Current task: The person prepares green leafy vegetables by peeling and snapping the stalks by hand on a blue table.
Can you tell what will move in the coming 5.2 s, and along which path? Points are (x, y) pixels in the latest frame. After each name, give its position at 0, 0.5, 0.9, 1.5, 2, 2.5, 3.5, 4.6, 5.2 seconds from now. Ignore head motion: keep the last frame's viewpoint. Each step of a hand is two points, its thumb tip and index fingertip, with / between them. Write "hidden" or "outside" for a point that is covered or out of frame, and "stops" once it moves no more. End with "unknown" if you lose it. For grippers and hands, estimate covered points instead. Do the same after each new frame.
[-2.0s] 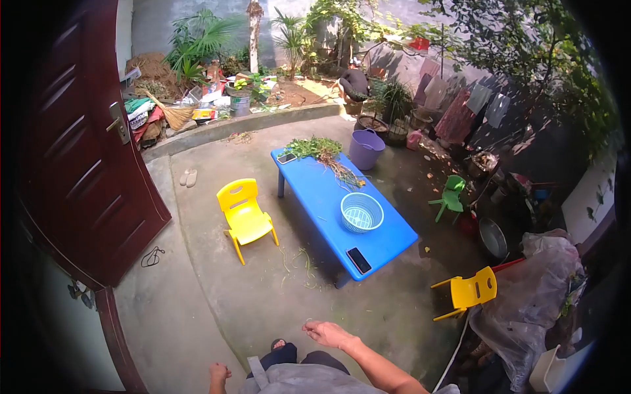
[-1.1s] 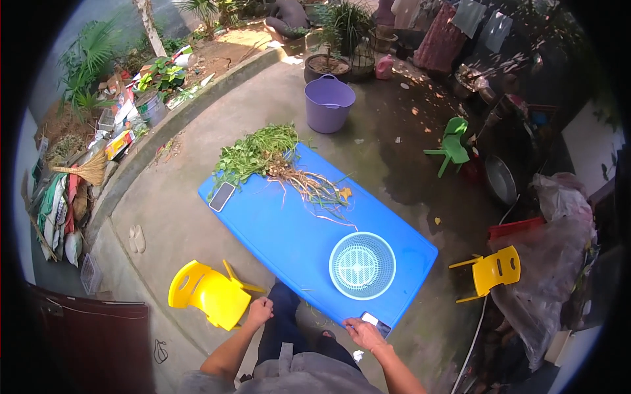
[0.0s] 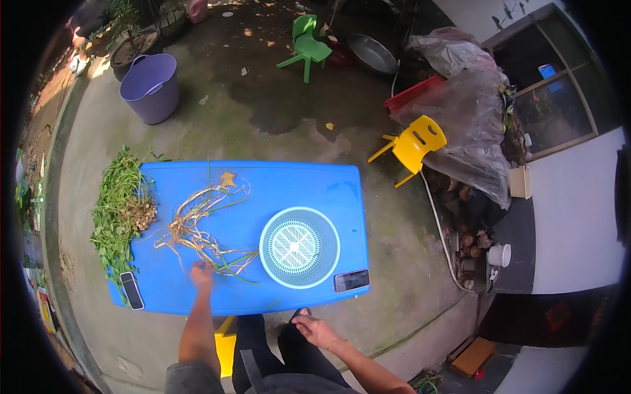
bunch of spring onions with dry skins: (193, 229) (199, 221) (198, 220) (191, 233) (140, 235) (89, 194) (231, 126) (359, 161) (352, 169)
left hand: (211, 263)/(205, 260) (227, 258)/(219, 254) (199, 261)/(192, 257) (200, 253)/(193, 253) (135, 245)/(133, 244) (82, 187)/(80, 187) (253, 102)/(235, 93) (361, 177)/(357, 171) (352, 183)/(344, 186)
right hand: (301, 326)/(298, 319) (313, 339)/(309, 335) (276, 317)/(273, 313) (282, 329)/(280, 323) (319, 347)/(317, 341) (354, 367)/(351, 364) (434, 298)/(428, 299) (411, 193)/(408, 194) (405, 172)/(402, 173)

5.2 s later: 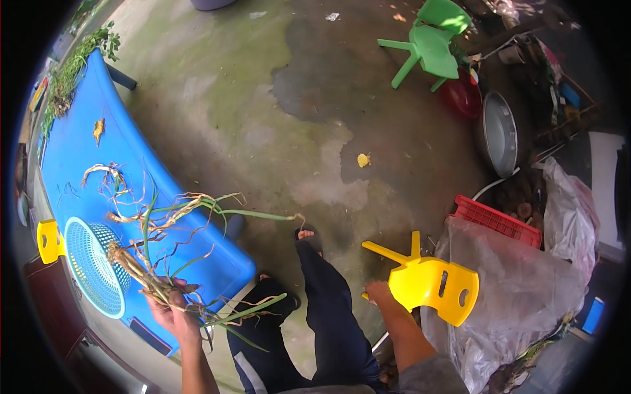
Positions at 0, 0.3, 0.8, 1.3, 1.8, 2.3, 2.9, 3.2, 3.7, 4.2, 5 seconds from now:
bunch of spring onions with dry skins: (158, 284) (166, 278) (178, 274) (205, 305) (158, 245) stops
small yellow plastic chair: (432, 286) (437, 289) (405, 270) hidden hidden hidden hidden hidden hidden hidden hidden
spring onion with long green leaves: hidden hidden hidden hidden (210, 281) (205, 316) (211, 346) (225, 312) (221, 305) (223, 321) (254, 348)
left hand: (173, 289)/(164, 279) (187, 285)/(173, 275) (202, 289)/(195, 279) (203, 310)/(197, 303) (191, 288)/(184, 284) (190, 327)/(187, 326) (197, 366)/(192, 364) (214, 339)/(211, 337) (227, 346)/(217, 344) (241, 320)/(238, 324) (262, 349)/(258, 346)
right hand: (372, 295)/(370, 292) (389, 286)/(389, 281) (366, 259)/(367, 254) (304, 182)/(306, 176) (221, 278)/(211, 278) (186, 250)/(173, 245) (202, 321)/(191, 315) (220, 315)/(219, 311) (211, 306)/(211, 301) (224, 326)/(221, 320) (211, 303)/(208, 301)

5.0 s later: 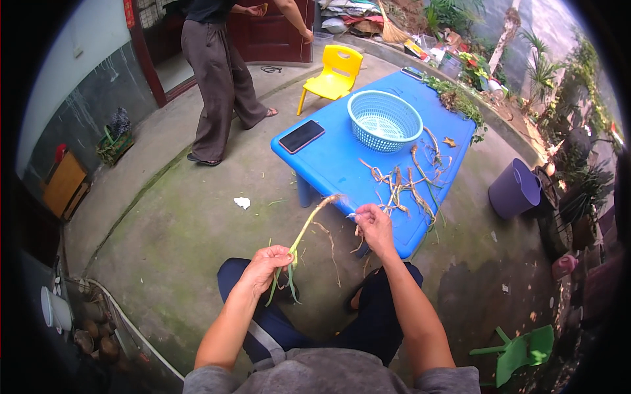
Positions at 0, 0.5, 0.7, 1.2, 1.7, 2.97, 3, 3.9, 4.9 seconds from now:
spring onion with long green leaves: (294, 249) (312, 253) (315, 265) (324, 251) (319, 246) (317, 248) (316, 246) (326, 253) (310, 245)
left hand: (294, 258)/(294, 254) (310, 260)/(309, 257) (312, 272)/(311, 270) (328, 252)/(333, 261) (321, 252)/(326, 247) (316, 253)/(322, 252) (316, 252)/(322, 251) (329, 252)/(332, 258) (314, 250)/(318, 257)
right hand: (356, 219)/(356, 216) (328, 244)/(329, 245) (350, 225)/(350, 226) (355, 221)/(353, 222) (399, 226)/(394, 217) (383, 223)/(379, 222) (376, 227)/(371, 225) (351, 239)/(351, 240) (351, 234)/(348, 231)

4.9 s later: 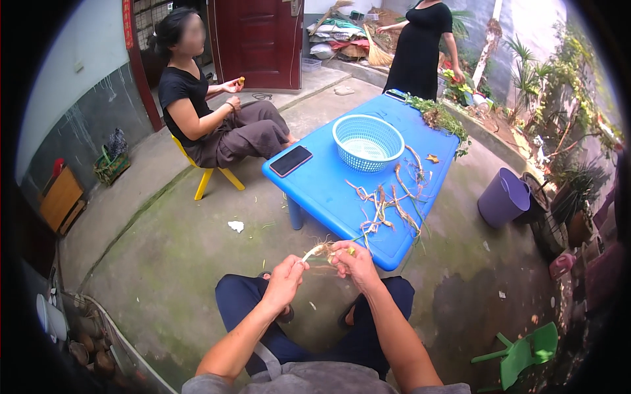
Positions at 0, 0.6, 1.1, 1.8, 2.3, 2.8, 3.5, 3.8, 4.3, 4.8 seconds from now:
spring onion with long green leaves: (301, 261) (282, 266) (284, 260) (298, 261) (299, 262) (302, 267) (291, 266) (295, 264) (305, 252) (229, 231)
left hand: (304, 265)/(308, 272) (287, 268)/(288, 276) (296, 257)/(288, 257) (310, 256)/(303, 255) (312, 256)/(305, 258) (315, 261)/(307, 263) (306, 259)/(299, 262) (308, 252)/(296, 261) (304, 236)/(295, 251) (213, 211)/(224, 223)
right hand: (339, 250)/(336, 248) (357, 250)/(355, 254) (315, 260)/(311, 260) (327, 254)/(324, 252) (330, 256)/(326, 251) (333, 256)/(329, 250) (326, 269)/(323, 264) (325, 276)/(324, 272) (342, 270)/(338, 275) (332, 262)/(333, 243)

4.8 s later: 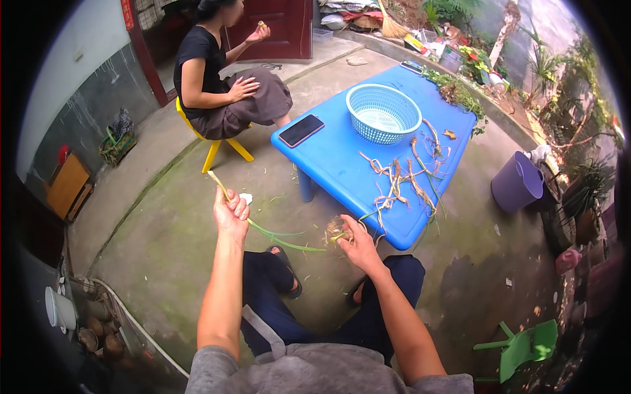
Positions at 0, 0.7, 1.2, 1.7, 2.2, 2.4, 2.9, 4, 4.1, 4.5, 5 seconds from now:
spring onion with long green leaves: (235, 205) (269, 230) (280, 247) (298, 251) (332, 238) (326, 236) (315, 237) (310, 262) (309, 260) (324, 262) (294, 269)
thin spring onion with roots: hidden (388, 189) (390, 192) (388, 187) (364, 209) (353, 215) (341, 228) (344, 239) (342, 239) (342, 254) (322, 248)
left hand: (217, 185)/(229, 197) (265, 205)/(269, 219) (289, 225)/(285, 236) (313, 230)/(318, 239) (349, 236)/(344, 232) (340, 232)/(338, 229) (334, 233)/(336, 240) (326, 260)/(329, 256) (328, 257)/(331, 258) (341, 260)/(341, 268) (314, 267)/(319, 275)
right hand: (342, 238)/(343, 218) (356, 225)/(358, 213) (384, 192)/(388, 198) (385, 186)/(386, 192) (359, 217)/(356, 209) (347, 231)/(342, 227) (350, 229)/(352, 226) (350, 231)/(342, 233) (344, 233)/(338, 237) (363, 221)/(367, 226) (386, 217)/(386, 220)

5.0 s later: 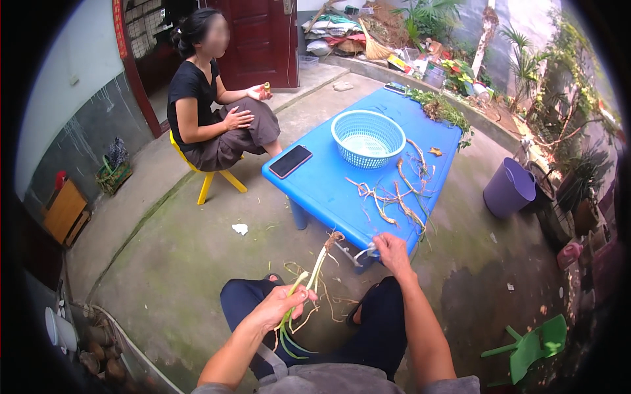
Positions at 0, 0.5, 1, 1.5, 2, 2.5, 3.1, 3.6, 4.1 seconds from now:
spring onion with long green leaves: (290, 295) (313, 285) (279, 275) (316, 288) (297, 293) (306, 293) (294, 285) (298, 283) (305, 282)
thin spring onion with roots: (314, 274) (325, 268) (294, 264) (328, 273) (311, 274) (322, 275) (314, 272) (311, 276) (319, 271)
left hand: (308, 293)/(314, 300) (332, 279)/(336, 287) (299, 270)/(303, 270) (326, 283)/(320, 284) (300, 290)/(297, 285) (311, 301)/(313, 277) (300, 283)/(306, 271) (306, 285)/(310, 281) (318, 276)/(314, 276)
right hand: (377, 240)/(378, 242) (337, 261)/(336, 267) (356, 248)/(353, 254) (340, 254)/(339, 256) (369, 252)/(365, 254) (337, 269)/(337, 263) (334, 271)/(331, 275) (327, 286)/(327, 289) (331, 267)/(327, 264)

